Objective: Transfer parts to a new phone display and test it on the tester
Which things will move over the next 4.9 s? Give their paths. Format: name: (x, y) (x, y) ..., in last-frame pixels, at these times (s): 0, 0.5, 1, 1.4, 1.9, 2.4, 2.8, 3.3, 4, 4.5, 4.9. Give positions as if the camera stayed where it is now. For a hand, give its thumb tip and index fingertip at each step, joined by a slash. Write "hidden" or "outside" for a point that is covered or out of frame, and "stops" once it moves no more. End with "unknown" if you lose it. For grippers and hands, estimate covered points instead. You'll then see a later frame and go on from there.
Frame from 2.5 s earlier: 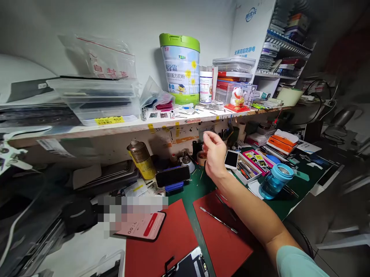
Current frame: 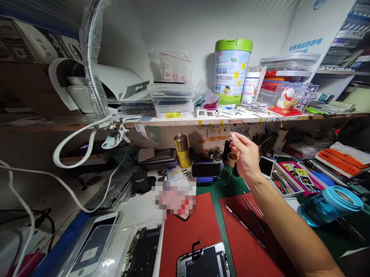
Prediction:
phone display assembly: (202, 263) (202, 263) (202, 263) (204, 271) (201, 273) stops
right hand: (232, 135)/(231, 134) (220, 132)/(221, 133) (210, 184)/(210, 187) (218, 246)/(210, 251) (206, 267)/(198, 272) (200, 251)/(195, 257) (195, 251)/(194, 258) (199, 246)/(194, 255) stops

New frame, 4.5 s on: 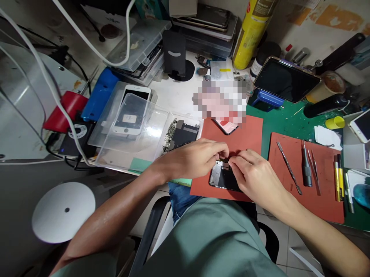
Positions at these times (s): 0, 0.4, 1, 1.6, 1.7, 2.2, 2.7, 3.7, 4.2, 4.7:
phone display assembly: (228, 177) (228, 177) (229, 177) (230, 177) (231, 177) (231, 177) (230, 178) (236, 177) stops
left hand: (218, 156)/(227, 161) (223, 155)/(225, 160) (223, 155)/(226, 161) (226, 158)/(228, 161) (227, 158)/(230, 161) (226, 160)/(229, 163) (229, 163)/(230, 170) (218, 164)/(226, 167) (206, 196)/(211, 199) (211, 210)/(220, 208)
right hand: (237, 161)/(230, 166) (236, 161)/(229, 164) (239, 163)/(237, 165) (245, 162)/(240, 163) (247, 164)/(239, 161) (241, 163)/(233, 162) (241, 172)/(233, 170) (252, 189)/(249, 181) (255, 200)/(265, 173) (252, 195)/(255, 167)

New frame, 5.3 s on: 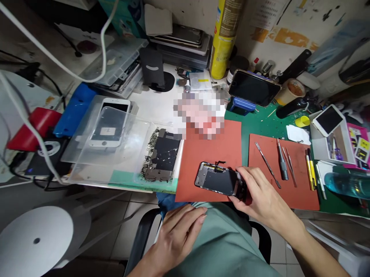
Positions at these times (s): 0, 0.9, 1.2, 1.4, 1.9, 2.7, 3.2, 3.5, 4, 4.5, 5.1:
phone display assembly: (219, 180) (205, 178) (208, 179) (209, 179) (209, 179) (209, 177) (211, 177) (210, 175) (210, 174) (209, 174) (212, 175)
left hand: (198, 215)/(206, 211) (187, 160)/(187, 141) (195, 159)/(188, 140) (195, 158)/(188, 140) (196, 159)/(190, 139) (200, 159)/(193, 142) (204, 157)/(194, 141) (201, 153)/(195, 140) (200, 153)/(194, 140) (201, 151)/(193, 140) (204, 152)/(196, 140)
right hand: (235, 194)/(234, 168) (233, 207)/(229, 208) (227, 212)/(221, 211) (227, 213)/(222, 210) (227, 211)/(221, 210) (228, 212)/(222, 206) (232, 214)/(222, 206) (231, 210)/(223, 204) (232, 209)/(221, 203) (232, 210)/(221, 204) (234, 216)/(223, 204)

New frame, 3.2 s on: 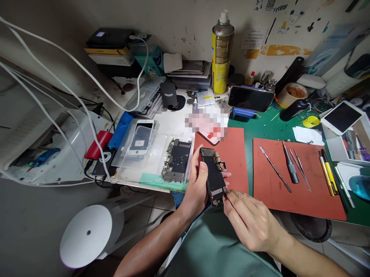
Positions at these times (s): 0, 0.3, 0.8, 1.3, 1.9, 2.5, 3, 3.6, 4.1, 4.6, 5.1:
phone display assembly: (213, 176) (212, 174) (212, 173) (212, 173) (215, 174) (216, 174) (216, 173) (216, 174) (216, 173) (220, 165) (224, 162)
left hand: (204, 158)/(200, 147) (203, 155)/(201, 146) (203, 155)/(200, 146) (203, 154)/(200, 146) (206, 155)/(202, 146) (208, 155)/(205, 148) (208, 154)/(204, 148) (208, 154)/(204, 147) (208, 154)/(205, 148) (217, 146)/(210, 140) (226, 156)/(207, 135)
right hand: (232, 209)/(224, 202) (231, 204)/(224, 200) (232, 204)/(223, 200) (231, 204)/(223, 200) (232, 209)/(224, 199) (232, 208)/(222, 197) (232, 206)/(222, 200) (231, 206)/(222, 199) (232, 207)/(224, 201) (245, 183)/(238, 189) (255, 185)/(244, 187)

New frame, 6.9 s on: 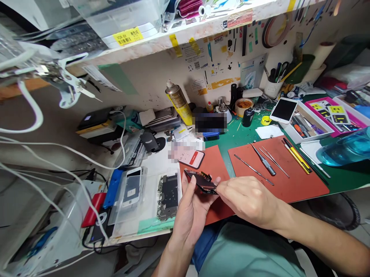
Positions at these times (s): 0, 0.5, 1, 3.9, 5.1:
phone display assembly: (201, 182) (202, 179) (203, 187) (215, 193) (217, 196)
joker playing card: hidden hidden hidden (245, 144) (267, 235)
left hand: (199, 175)/(194, 165) (201, 173)/(190, 162) (201, 188)/(187, 169) (200, 194)/(205, 189) (246, 220)/(247, 235)

